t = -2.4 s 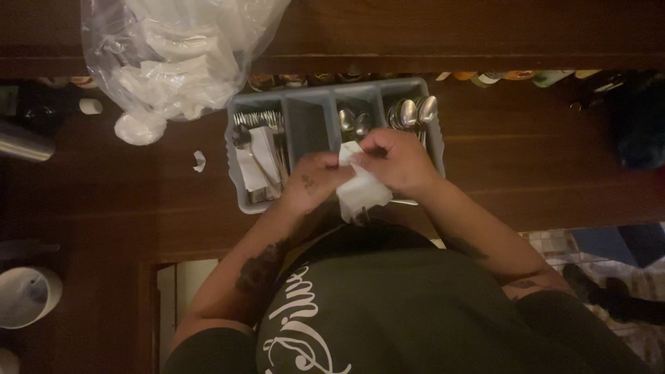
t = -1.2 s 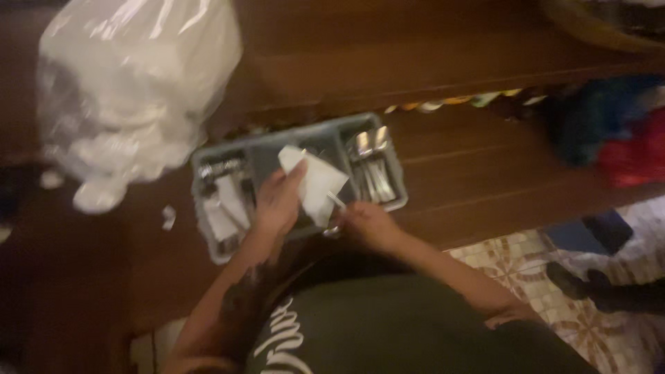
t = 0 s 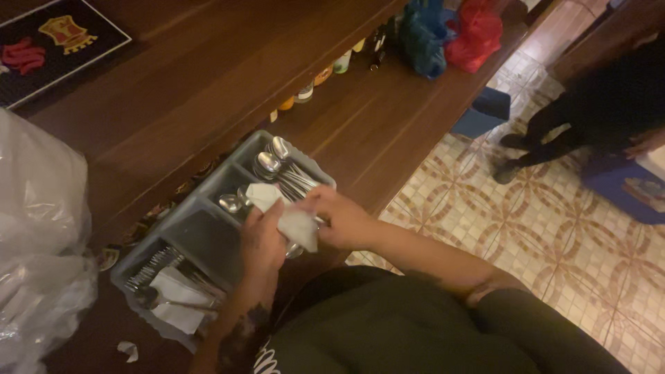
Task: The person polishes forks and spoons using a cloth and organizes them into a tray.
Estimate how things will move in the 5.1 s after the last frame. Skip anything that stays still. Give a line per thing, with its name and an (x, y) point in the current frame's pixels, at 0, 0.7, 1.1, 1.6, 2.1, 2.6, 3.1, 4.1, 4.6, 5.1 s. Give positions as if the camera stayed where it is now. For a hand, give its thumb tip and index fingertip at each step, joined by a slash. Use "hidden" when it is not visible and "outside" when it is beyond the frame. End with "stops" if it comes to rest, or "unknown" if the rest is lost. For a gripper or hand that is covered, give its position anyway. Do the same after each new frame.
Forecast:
metal spoon: (301, 213) (315, 193) (314, 196) (318, 205) (309, 199) (303, 198) (301, 196) (291, 209) (298, 216) (307, 219)
white paper napkin: (285, 215) (294, 189) (296, 195) (293, 190) (285, 189) (271, 183) (268, 176) (248, 197) (260, 202) (275, 219)
left hand: (276, 202)/(278, 188) (290, 180)/(296, 170) (288, 188)/(299, 173) (299, 194)/(305, 186) (295, 186)/(300, 184) (289, 186)/(292, 188) (289, 185)/(298, 187) (324, 189)/(307, 195) (317, 196)/(317, 208) (326, 204)/(336, 204)
right hand: (321, 233)/(292, 210) (335, 201)/(341, 221) (334, 205)/(336, 218) (340, 212)/(340, 230) (332, 213)/(339, 226) (325, 211)/(327, 220) (324, 211)/(326, 208) (331, 218)/(321, 244) (326, 228)/(337, 249) (334, 220)/(329, 223)

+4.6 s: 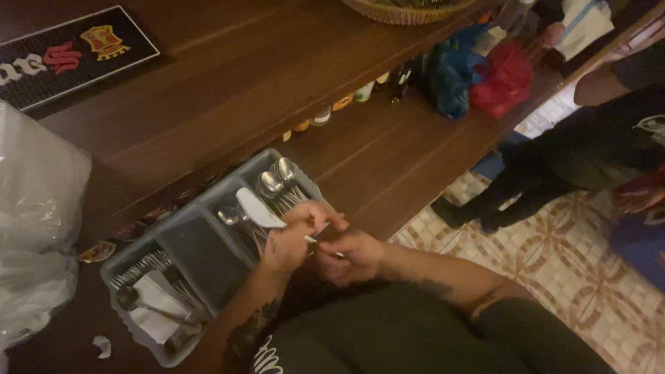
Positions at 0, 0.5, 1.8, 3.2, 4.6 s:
metal spoon: (296, 233) (305, 236) (350, 164) stops
white paper napkin: (264, 213) (276, 231) (342, 150) stops
stack of folded white napkins: (157, 306) (157, 306) (119, 328) (196, 225) (190, 223)
dark metal spoon: (154, 309) (154, 309) (107, 352) (161, 236) (190, 234)
left hand: (317, 216)/(315, 228) (325, 225)/(335, 227) (143, 323)/outside (218, 225)/(182, 214) (228, 236)/(223, 232)
right hand: (321, 249)/(328, 271) (331, 242)/(326, 244) (346, 188)/(356, 167) (277, 193)/(289, 176) (233, 236)/(227, 222)

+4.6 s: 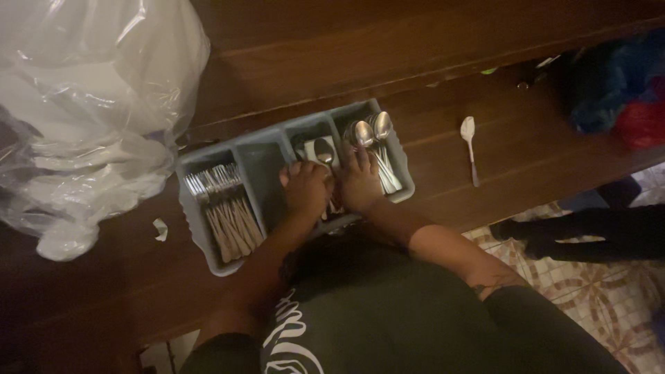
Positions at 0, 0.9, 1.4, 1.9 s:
dark metal spoon: (329, 172) (365, 167) (357, 163) (362, 156)
left hand: (330, 179)/(327, 173) (342, 197)/(342, 179) (331, 185)/(339, 168) (317, 189)/(319, 163)
right hand: (334, 181)/(331, 165) (364, 178)/(366, 176) (366, 174)/(370, 168) (364, 171)/(367, 167)

